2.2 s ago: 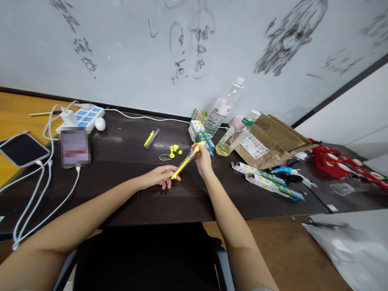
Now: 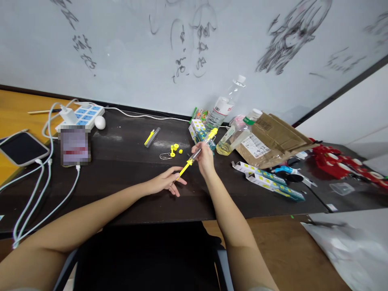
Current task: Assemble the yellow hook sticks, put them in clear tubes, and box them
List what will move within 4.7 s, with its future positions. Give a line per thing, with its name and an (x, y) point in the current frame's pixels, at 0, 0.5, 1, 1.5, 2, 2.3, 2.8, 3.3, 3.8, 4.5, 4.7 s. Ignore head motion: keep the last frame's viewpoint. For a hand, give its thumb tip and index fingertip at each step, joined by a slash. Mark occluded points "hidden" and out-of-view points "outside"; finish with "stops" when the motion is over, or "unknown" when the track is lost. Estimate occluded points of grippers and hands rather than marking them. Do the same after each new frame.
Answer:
yellow hook stick in clear tube: (198, 152) (184, 154) (186, 156) (189, 157) (193, 157) (194, 156) (180, 154) (180, 154) (174, 151) stops
long teal and white box: (276, 187) (276, 187) (276, 187) (276, 187) (276, 187) (276, 187) (276, 187) (279, 186) (221, 179) (196, 178) (196, 179)
left hand: (180, 174)/(183, 169) (174, 180)/(176, 155) (174, 181)/(179, 158) (175, 184)/(182, 163) (175, 186)/(183, 165) (175, 186)/(184, 166) (174, 163)/(174, 167) (171, 162)/(172, 166) (174, 167)/(167, 167) (169, 168)/(166, 166) (170, 168)/(167, 165)
right hand: (202, 141)/(196, 147) (180, 153)/(179, 154) (190, 148)/(188, 148) (193, 147)/(191, 147) (197, 146)/(194, 145) (198, 145)/(195, 144) (181, 153)/(178, 154) (254, 181)/(257, 171) (198, 176)/(196, 166) (177, 167)/(173, 169) (177, 163)/(175, 165)

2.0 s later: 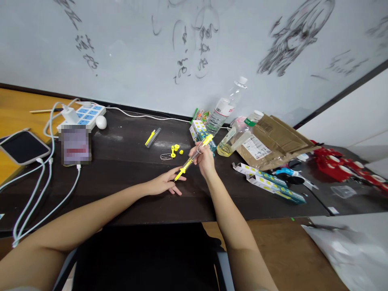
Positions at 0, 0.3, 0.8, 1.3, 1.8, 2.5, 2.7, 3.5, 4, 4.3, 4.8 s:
yellow hook stick in clear tube: (194, 158) (195, 158) (181, 155) (181, 154) (175, 152) (173, 150) (173, 150) (173, 150) (169, 148) (169, 147) (177, 156)
long teal and white box: (278, 189) (278, 189) (278, 189) (280, 189) (222, 180) (197, 180) (197, 180) (198, 183) (194, 178) (194, 178) (198, 177)
left hand: (175, 187)/(184, 166) (176, 187)/(184, 167) (175, 164)/(174, 168) (172, 163)/(173, 167) (175, 168)/(168, 168) (170, 169)/(167, 166) (171, 169)/(168, 166) (171, 169)/(167, 165) (171, 166)/(165, 164) (171, 165)/(165, 163) (177, 173)/(171, 170)
right hand: (198, 147)/(195, 146) (199, 146)/(196, 145) (182, 154)/(178, 154) (255, 183)/(257, 173) (198, 178)/(197, 167) (177, 168)/(174, 170) (178, 164)/(176, 166) (174, 176)/(168, 169) (171, 178)/(170, 168) (174, 178)/(173, 164) (183, 174)/(184, 164)

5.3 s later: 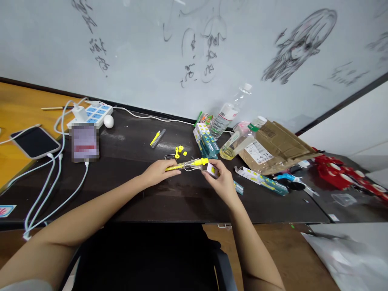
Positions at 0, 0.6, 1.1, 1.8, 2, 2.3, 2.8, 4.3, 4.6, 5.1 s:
yellow hook stick in clear tube: (186, 165) (184, 174) (188, 177) (176, 173) (183, 170) (186, 169) (183, 168) hidden hidden hidden
long teal and white box: (224, 179) (227, 178) (223, 185) (208, 190) (214, 190) (216, 189) (213, 189) (205, 190) stops
left hand: (181, 172)/(174, 173) (178, 177)/(174, 172) (180, 176)/(175, 176) (172, 158)/(175, 153) (172, 158)/(172, 162) (180, 162)/(178, 175) (177, 158)/(167, 165) (177, 164)/(173, 174) (179, 169)/(176, 173) (175, 178)/(177, 175)
right hand: (204, 172)/(206, 164) (203, 181)/(197, 173) (196, 183)/(193, 174) (184, 179)/(178, 172) (191, 178)/(185, 169) (193, 177)/(188, 167) (191, 176)/(185, 168) (181, 178)/(179, 164) (181, 178)/(180, 164) (184, 177)/(184, 162)

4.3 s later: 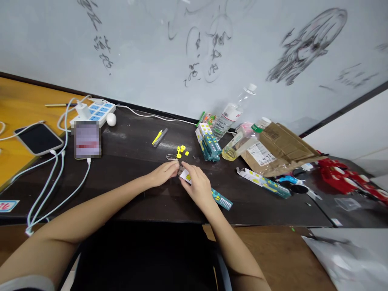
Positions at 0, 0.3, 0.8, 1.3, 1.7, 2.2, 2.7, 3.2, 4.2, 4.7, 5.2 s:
long teal and white box: (207, 191) (208, 190) (209, 190) (208, 191) (207, 190) (192, 177) (197, 178) (198, 178) (195, 178) stops
left hand: (180, 164)/(175, 173) (181, 168)/(178, 173) (177, 177)/(179, 174) (181, 166)/(180, 169) (182, 171)/(182, 176) (174, 164)/(177, 167) (178, 165)/(179, 164) (177, 163)/(177, 159) (176, 158)/(180, 151) (179, 162)/(180, 150) (179, 165)/(178, 149)
right hand: (183, 177)/(181, 164) (183, 178)/(182, 164) (186, 177)/(187, 162) (185, 178)/(183, 163) (181, 178)/(180, 163) (200, 189)/(202, 178) (206, 191)/(207, 185) stops

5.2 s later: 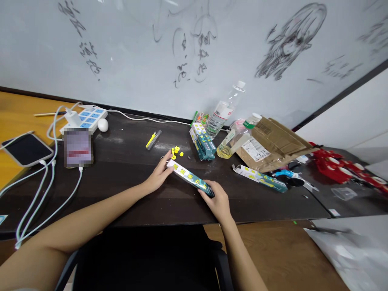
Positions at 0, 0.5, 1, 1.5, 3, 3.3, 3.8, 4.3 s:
long teal and white box: (191, 178) (212, 128) (204, 132) (211, 135) stops
short yellow stick: (150, 140) (150, 140) (150, 140) (150, 140) (148, 138) (144, 142) (155, 158) (159, 160)
left hand: (173, 167)/(172, 151) (172, 171)/(176, 168) (172, 171)/(177, 170) (167, 165)/(171, 164) (147, 141)/(146, 144) (144, 149)/(147, 150) (158, 160)/(160, 158) (160, 164)/(163, 162)
right hand: (202, 190)/(204, 183) (214, 135)/(219, 132) (196, 136)/(200, 130) (175, 161)/(170, 154) (183, 156)/(180, 154) (183, 156)/(179, 154) (182, 157)/(178, 154) (176, 159)/(172, 157)

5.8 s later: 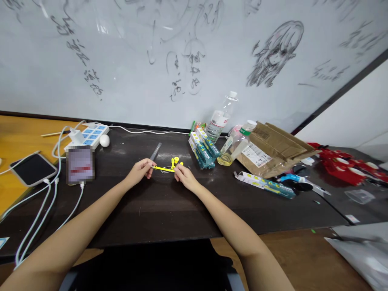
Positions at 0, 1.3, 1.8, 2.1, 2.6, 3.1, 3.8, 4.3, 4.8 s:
short yellow stick: (164, 169) (161, 175) (160, 174) (161, 175) (161, 174) (165, 179) (161, 175) (158, 171) (158, 173)
small yellow plastic cap: hidden hidden hidden hidden (167, 173) (158, 179) hidden hidden hidden
left hand: (154, 163)/(155, 166) (162, 177)/(166, 176) (161, 176)/(165, 174) (164, 177)/(166, 174) (163, 178)/(165, 173) (164, 183)/(168, 176) (160, 177)/(162, 177) stops
right hand: (175, 168)/(178, 175) (174, 171)/(173, 170) (169, 173)/(171, 172) (169, 172)/(172, 172) (166, 177)/(170, 174) (165, 180)/(163, 179) (168, 176)/(169, 175) (172, 173)/(170, 171) (168, 178)/(170, 179)

